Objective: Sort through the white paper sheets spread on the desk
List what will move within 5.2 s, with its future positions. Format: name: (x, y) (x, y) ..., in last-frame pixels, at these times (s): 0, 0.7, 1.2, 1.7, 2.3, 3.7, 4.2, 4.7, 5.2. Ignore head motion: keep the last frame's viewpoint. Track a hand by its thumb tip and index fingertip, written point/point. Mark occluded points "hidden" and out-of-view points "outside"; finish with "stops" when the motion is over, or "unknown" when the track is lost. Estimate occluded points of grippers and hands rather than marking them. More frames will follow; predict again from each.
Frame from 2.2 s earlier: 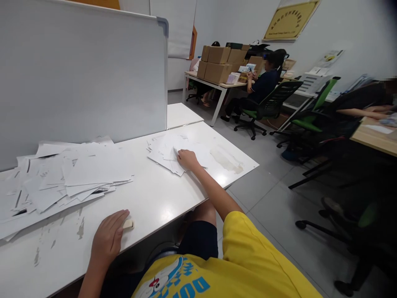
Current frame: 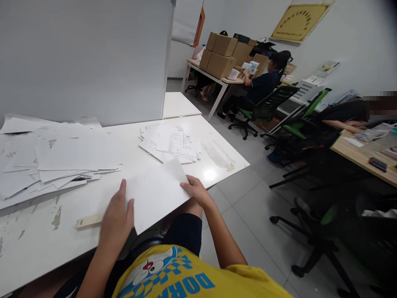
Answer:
cream stapler: (92, 220) (84, 223) (81, 229) (76, 236) (80, 229) (86, 228) (98, 222) stops
mostly blank white paper sheets: (155, 193) (138, 203) (139, 207) (93, 144) (84, 149) stops
white paper sheets with pencil drawings: (177, 144) (177, 144) (177, 144) (177, 144) (178, 145) (184, 145) (184, 171) (173, 169) (172, 179)
left hand: (133, 199)/(127, 182) (124, 210)/(115, 195) (123, 211)/(116, 194) (119, 213)/(117, 198) (122, 213)/(119, 200) (127, 213)/(127, 199) (151, 180)/(161, 168) (148, 177)/(144, 173) (148, 189)/(141, 185)
right hand: (179, 183)/(177, 181) (164, 200)/(161, 199) (167, 196)/(163, 195) (126, 144)/(125, 139) (162, 139)/(168, 130) (192, 155)/(187, 143) (193, 168)/(197, 161) (191, 170)/(195, 163) (190, 170)/(193, 163)

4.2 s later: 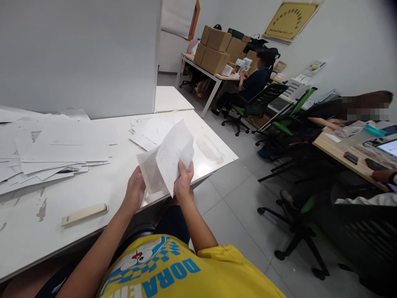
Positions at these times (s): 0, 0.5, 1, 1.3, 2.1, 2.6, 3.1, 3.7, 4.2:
cream stapler: (85, 214) (85, 214) (85, 214) (85, 214) (74, 218) (67, 220) hidden hidden (85, 216)
white paper sheets with pencil drawings: (167, 160) (158, 159) (158, 169) (155, 170) (132, 198) (134, 199) (131, 198) (135, 179) (75, 138)
left hand: (138, 171)/(149, 160) (137, 169)/(133, 166) (137, 182)/(130, 178) (137, 183)/(133, 179) (109, 210)/(109, 193) (110, 210)/(115, 193) (107, 191)/(106, 175) (104, 191)/(103, 175) (66, 222)/(75, 205)
right hand: (181, 160)/(187, 154) (180, 163)/(185, 157) (179, 163)/(182, 156) (176, 162)/(176, 159) (162, 186)/(161, 185) (163, 188)/(162, 187) (159, 188)/(158, 186) (161, 171)/(160, 169) (105, 143)/(106, 137)

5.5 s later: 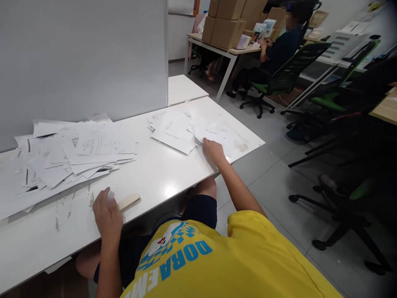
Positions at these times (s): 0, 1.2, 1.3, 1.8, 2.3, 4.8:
white printed sheets with stamps: (214, 137) (216, 140) (214, 143) (189, 168) (189, 170) (171, 198)
left hand: (110, 199)/(110, 187) (112, 201)/(106, 188) (122, 203)/(118, 190) (164, 169)/(168, 167) unknown
right hand: (207, 147)/(203, 141) (209, 152)/(207, 141) (214, 153)/(210, 144) (206, 186)/(193, 177) (191, 191)/(185, 179) (167, 190)/(167, 189)

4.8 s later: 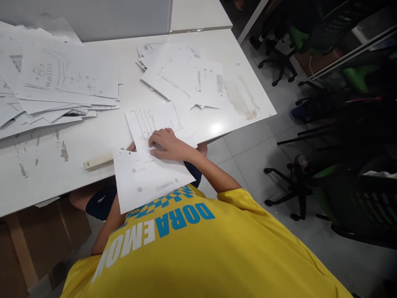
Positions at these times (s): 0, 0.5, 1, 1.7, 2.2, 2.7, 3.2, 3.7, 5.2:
white printed sheets with stamps: (154, 161) (157, 159) (163, 149) (159, 133) (158, 129) (128, 114) (142, 115) (153, 97) (156, 116)
right hand: (152, 151)/(152, 150) (182, 145)/(185, 149) (197, 145)/(200, 138) (195, 129)/(195, 122) (188, 125)/(190, 116) (184, 109)/(169, 115) (190, 104)/(186, 91) (201, 93)/(197, 84) (183, 112)/(183, 105)

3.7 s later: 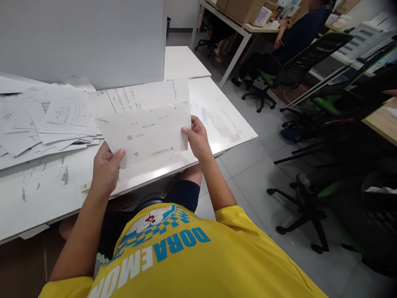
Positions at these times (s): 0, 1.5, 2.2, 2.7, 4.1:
white printed sheets with stamps: (145, 131) (151, 143) (157, 154) (152, 167) (142, 166)
left hand: (126, 149)/(121, 138) (131, 146)/(125, 133) (135, 156)/(123, 142) (120, 178)/(120, 167) (118, 167)/(114, 152)
right hand: (184, 125)/(182, 119) (175, 138)/(175, 133) (180, 151)/(178, 144) (177, 161)/(175, 155) (168, 163)/(168, 157)

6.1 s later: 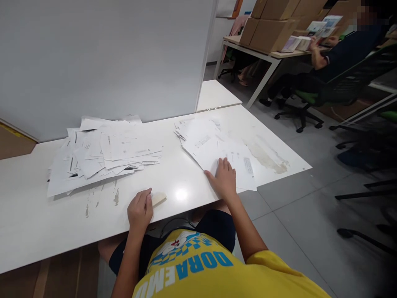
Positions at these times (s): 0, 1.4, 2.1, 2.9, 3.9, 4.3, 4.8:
white sheets with gray printed blocks: (234, 166) (226, 175) (216, 178) (206, 177) (213, 179) (215, 180) (197, 197)
white sheet with printed text: hidden (190, 174) (191, 172) hidden (199, 174) stops
left hand: (148, 197)/(152, 190) (202, 182)/(196, 167) (198, 181)/(192, 167) (181, 176)/(178, 168) (190, 192)/(190, 185) (189, 192)/(191, 187) (167, 201)/(166, 188)
right hand: (209, 169)/(220, 159) (220, 196)/(218, 181) (208, 205)/(199, 193) (235, 196)/(222, 182) (235, 182)/(238, 173) (229, 180)/(229, 176) (217, 192)/(216, 176)

